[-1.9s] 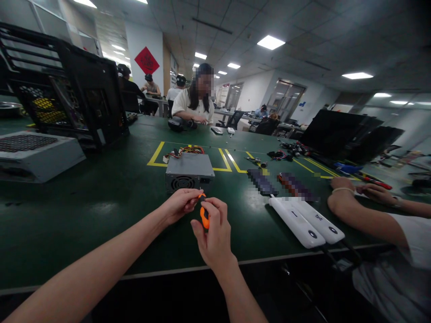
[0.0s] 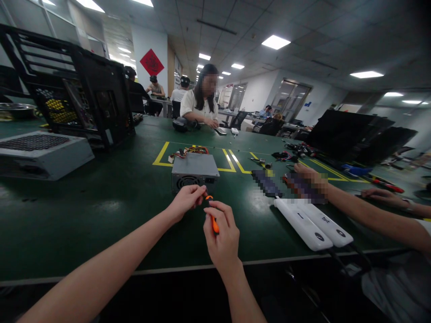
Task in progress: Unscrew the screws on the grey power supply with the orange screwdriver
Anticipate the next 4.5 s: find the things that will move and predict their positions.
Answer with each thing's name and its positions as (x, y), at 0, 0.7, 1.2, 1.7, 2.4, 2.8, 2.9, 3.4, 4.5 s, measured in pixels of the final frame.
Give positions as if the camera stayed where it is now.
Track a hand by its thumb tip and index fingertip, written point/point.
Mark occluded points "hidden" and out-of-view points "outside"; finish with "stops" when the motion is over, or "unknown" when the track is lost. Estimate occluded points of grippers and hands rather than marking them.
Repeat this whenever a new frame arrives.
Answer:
left hand: (206, 186)/(202, 196) (191, 173)/(192, 180) (212, 190)/(209, 200) (210, 188)/(203, 198) (209, 187)/(208, 195) (208, 187)/(208, 196) (209, 188)/(206, 198) (212, 192)/(205, 200) (209, 189)/(206, 197)
right hand: (210, 218)/(204, 210) (211, 217)/(203, 211) (207, 220)/(204, 207) (207, 222)/(203, 204) (203, 223)/(204, 208) (203, 222)/(201, 208) (201, 222)/(203, 209) (209, 216)/(207, 209) (204, 219)/(203, 205)

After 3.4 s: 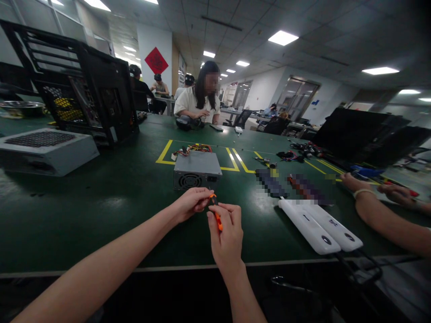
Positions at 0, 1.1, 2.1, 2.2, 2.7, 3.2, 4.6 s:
right hand: (212, 216)/(209, 208) (207, 219)/(205, 205) (204, 220)/(202, 209) (205, 220)/(200, 210) (204, 222)/(199, 210) (204, 224)/(198, 209) (207, 222)/(207, 211)

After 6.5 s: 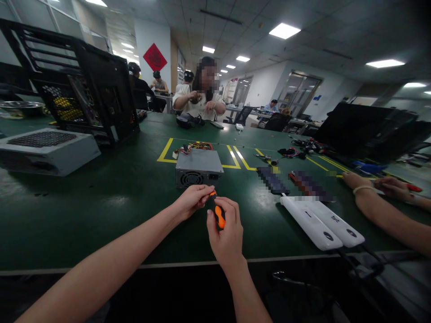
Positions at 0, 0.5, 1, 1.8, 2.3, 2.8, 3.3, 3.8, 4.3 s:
orange and black screwdriver: (217, 207) (215, 208) (215, 207) (221, 208) (218, 208) (216, 209) (214, 213) (213, 212) (211, 216)
left hand: (217, 186)/(211, 195) (217, 187)/(207, 196) (217, 188)/(207, 197) (221, 191)/(216, 203) (223, 196)/(216, 205) (221, 193)/(212, 203) stops
right hand: (213, 214)/(214, 202) (213, 214)/(211, 204) (211, 216)/(211, 203) (219, 212)/(219, 201) (215, 214)/(217, 201) (211, 214)/(216, 201) (211, 217)/(209, 206) (209, 217)/(209, 204) (207, 219)/(206, 206)

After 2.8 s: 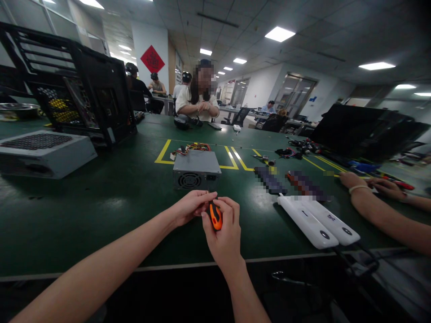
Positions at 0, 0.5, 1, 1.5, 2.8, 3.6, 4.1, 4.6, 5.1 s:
right hand: (208, 215)/(213, 202) (208, 217)/(206, 207) (207, 218)/(206, 205) (204, 220)/(203, 207) (207, 218)/(206, 205) (208, 217)/(208, 204) stops

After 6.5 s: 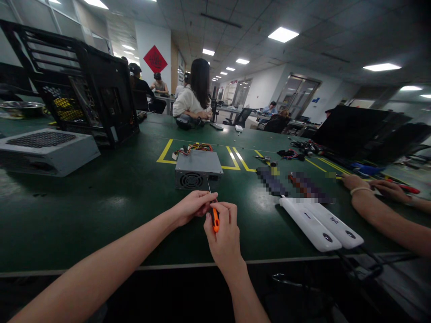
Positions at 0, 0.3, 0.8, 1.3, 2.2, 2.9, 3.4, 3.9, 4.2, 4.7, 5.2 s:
left hand: (219, 192)/(214, 204) (218, 191)/(215, 205) (217, 189)/(212, 203) (219, 192)/(215, 201) (219, 194)/(214, 204) (216, 189)/(210, 201) (199, 177)/(203, 172) (194, 178)/(196, 175) (195, 178)/(197, 173) stops
right hand: (210, 217)/(209, 206) (209, 217)/(207, 208) (212, 216)/(210, 206) (213, 215)/(209, 207) (214, 214)/(213, 205) (211, 215)/(212, 206) (213, 214)/(211, 209) (213, 217)/(209, 212) (202, 224)/(201, 214) (208, 221)/(208, 210) (206, 222)/(203, 210)

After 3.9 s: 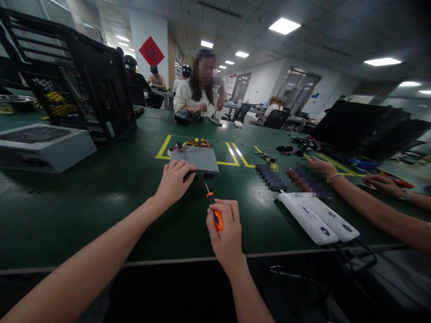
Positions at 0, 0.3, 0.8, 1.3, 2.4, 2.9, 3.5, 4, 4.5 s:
orange and black screwdriver: (214, 208) (206, 211) (212, 206) (206, 209) (205, 206) (205, 206) (206, 209) (207, 208) (210, 205)
right hand: (213, 213)/(210, 208) (202, 219)/(201, 210) (209, 217)/(208, 206) (207, 218)/(204, 206) (199, 219)/(195, 213) (199, 223)/(198, 204) (206, 219)/(202, 206) (206, 218)/(204, 205) (208, 214)/(206, 202)

